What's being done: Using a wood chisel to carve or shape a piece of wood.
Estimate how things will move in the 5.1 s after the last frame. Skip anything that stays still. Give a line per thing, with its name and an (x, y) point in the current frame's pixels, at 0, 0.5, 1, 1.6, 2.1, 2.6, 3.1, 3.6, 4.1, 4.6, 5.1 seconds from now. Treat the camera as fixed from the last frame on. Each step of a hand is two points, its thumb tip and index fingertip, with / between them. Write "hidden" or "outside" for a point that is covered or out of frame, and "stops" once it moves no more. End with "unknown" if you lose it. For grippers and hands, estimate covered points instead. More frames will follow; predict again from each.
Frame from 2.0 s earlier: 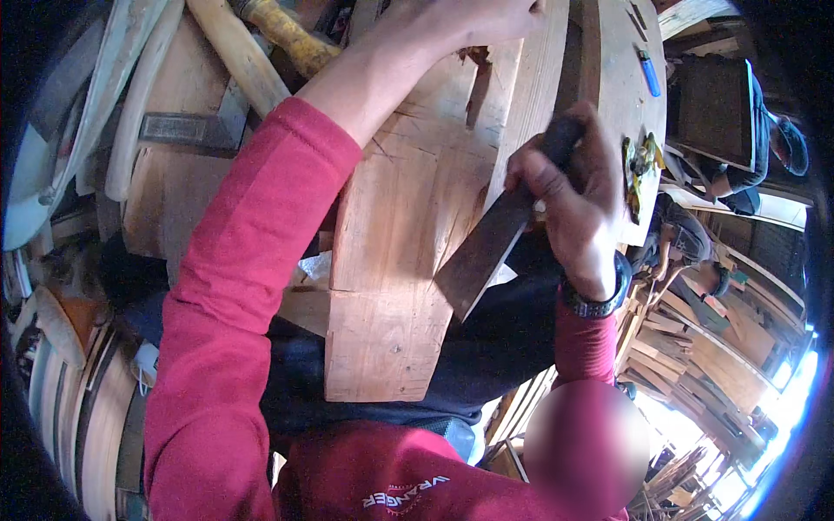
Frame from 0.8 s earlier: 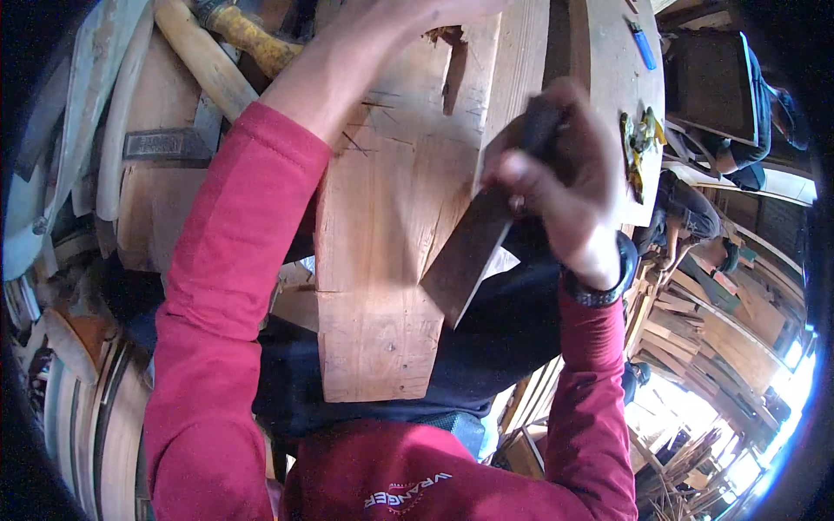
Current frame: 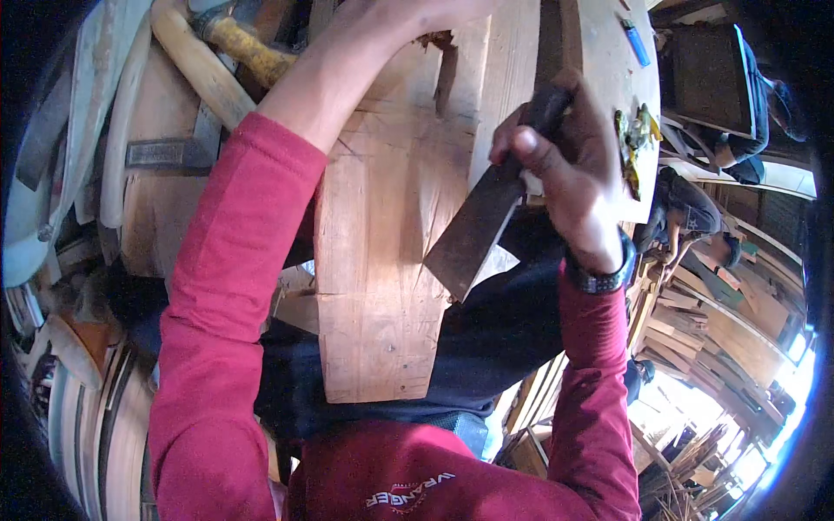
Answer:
wide flat steel chisel blade: (491, 203) (460, 230) (488, 210) (435, 252) (474, 212) (469, 220) (477, 217) (492, 190) (454, 205) (477, 190) (472, 190)
right hand: (491, 133)/(523, 103) (452, 177)/(484, 133) (478, 151)/(509, 121) (433, 197)/(454, 149) (471, 147)/(495, 119) (454, 169)/(481, 128) (474, 148)/(510, 126) (488, 119)/(524, 95) (441, 130)/(475, 100) (457, 105)/(494, 89) (470, 104)/(505, 106)

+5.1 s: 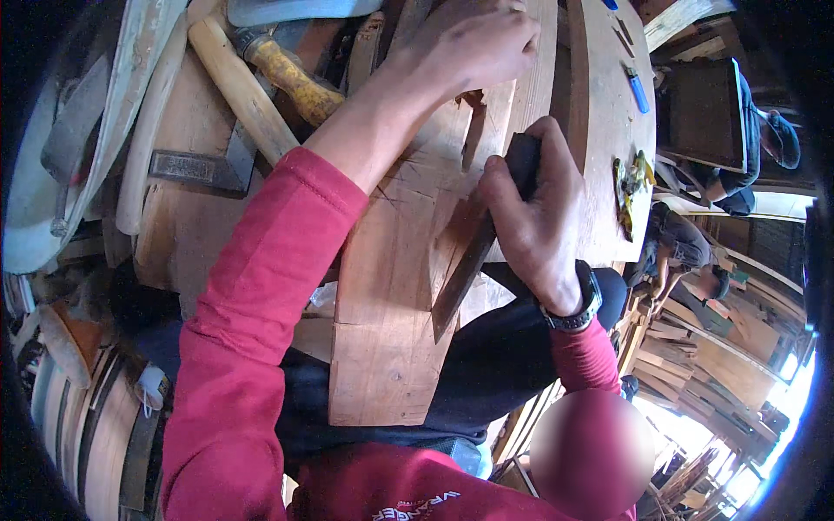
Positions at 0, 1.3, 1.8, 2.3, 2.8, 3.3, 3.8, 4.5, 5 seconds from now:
wide flat steel chisel blade: (485, 234) (427, 296) (438, 291) (402, 294) (423, 264) (412, 294) (426, 277) (439, 273) (442, 275)
notched wooden plank: (409, 232) (335, 264) (345, 300) (338, 278) (344, 258) (340, 287) (354, 270) (348, 250) (329, 239)
left hand: (520, 40)/(510, 30) (513, 31)/(506, 23) (504, 21)/(494, 14) (504, 22)/(494, 15) (499, 20)/(491, 13) (504, 22)/(494, 13) stops
right hand: (489, 154)/(519, 157) (428, 174)/(463, 147) (463, 144)/(489, 123) (415, 167)/(439, 152) (448, 144)/(476, 128) (433, 158)/(458, 137) (438, 158)/(469, 139) (459, 150)/(491, 131) (451, 164)/(485, 136)

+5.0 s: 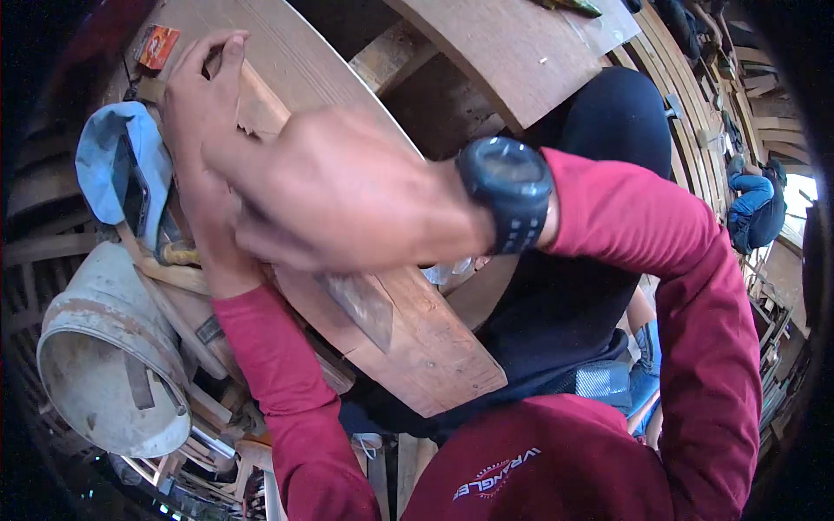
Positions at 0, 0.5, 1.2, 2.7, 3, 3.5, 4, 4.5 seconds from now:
wide flat steel chisel blade: (345, 292) (348, 297) (349, 286) (344, 257) (356, 229) (401, 211) (443, 118) (428, 121)
notched wooden plank: (326, 287) (327, 289) (327, 284) (342, 261) (363, 232) (429, 202) (411, 208) (403, 217)
left hand: (236, 37)/(234, 35) (241, 38)/(239, 35) (238, 38)/(238, 34) (242, 41)/(237, 37) (233, 46)/(230, 42) (292, 6)/(281, 6) (259, 22)/(251, 22) (277, 10)/(268, 9)
right hand: (264, 222)/(255, 180) (264, 214)/(260, 169) (263, 216)/(254, 169) (279, 188)/(270, 138) (301, 148)/(304, 129) (303, 104)/(320, 89) outside outside

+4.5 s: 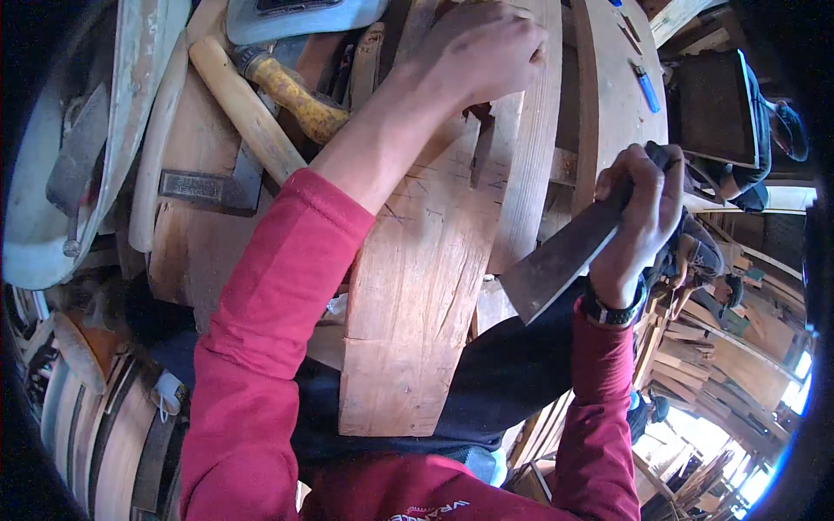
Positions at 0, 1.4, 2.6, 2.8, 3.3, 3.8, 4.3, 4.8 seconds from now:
wide flat steel chisel blade: (581, 240) (378, 160) (441, 187) (442, 192) (458, 197) (489, 208) (497, 212) (493, 199)
notched wooden plank: (420, 247) (223, 162) (424, 303) stops
left hand: (546, 56)/(533, 40) outside (286, 362)/(285, 344) (358, 434)/(364, 428) (170, 401)/(148, 388) (151, 403)/(124, 403) (185, 429)/(162, 420) (239, 373)/(225, 341)
right hand: (640, 143)/(642, 151) (435, 108)/(434, 84) (492, 128)/(486, 130) (493, 130)/(495, 131) (488, 132)/(519, 120) (501, 142)/(533, 130) (485, 142)/(517, 126) (499, 141)/(518, 123)

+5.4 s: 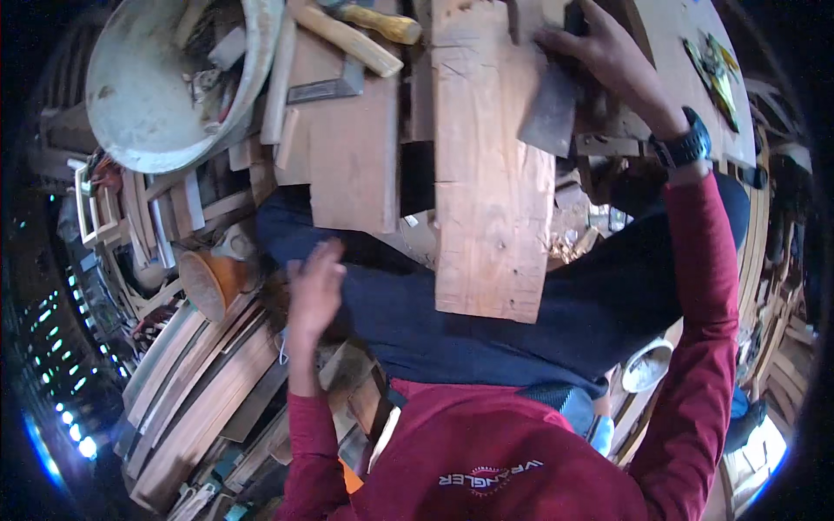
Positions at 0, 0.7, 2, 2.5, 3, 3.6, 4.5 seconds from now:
wide flat steel chisel blade: (558, 89) (568, 100) (532, 89) (544, 91) (541, 85) (565, 33) (536, 64)
notched wooden plank: (493, 146) (493, 146) (493, 146) (493, 146) (493, 146) (493, 146) (496, 97)
left hand: (347, 266)/(344, 252) (314, 310)/(310, 302) (491, 341)/(502, 336) (519, 345)/(531, 333) (405, 260)/(424, 250) outside outside
right hand: (543, 34)/(573, 26) (541, 27)/(572, 21) (530, 22)/(559, 8) (528, 24)/(557, 10) (532, 33)/(557, 20) outside (533, 12)/(546, 4)

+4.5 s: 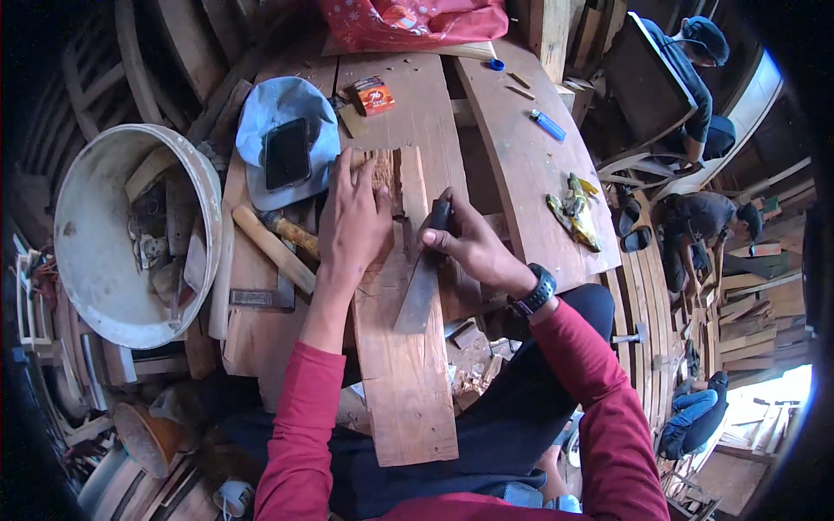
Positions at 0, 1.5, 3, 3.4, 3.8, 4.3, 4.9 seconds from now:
wide flat steel chisel blade: (426, 267) (422, 268) (419, 295) (425, 277) (427, 268) (420, 295) (420, 297)
right hand: (424, 224)/(433, 206) (432, 222)/(439, 201) (417, 258)/(419, 228) (429, 236)/(434, 211) (434, 233)/(446, 214) (426, 255)/(430, 230) (426, 253)/(424, 226)

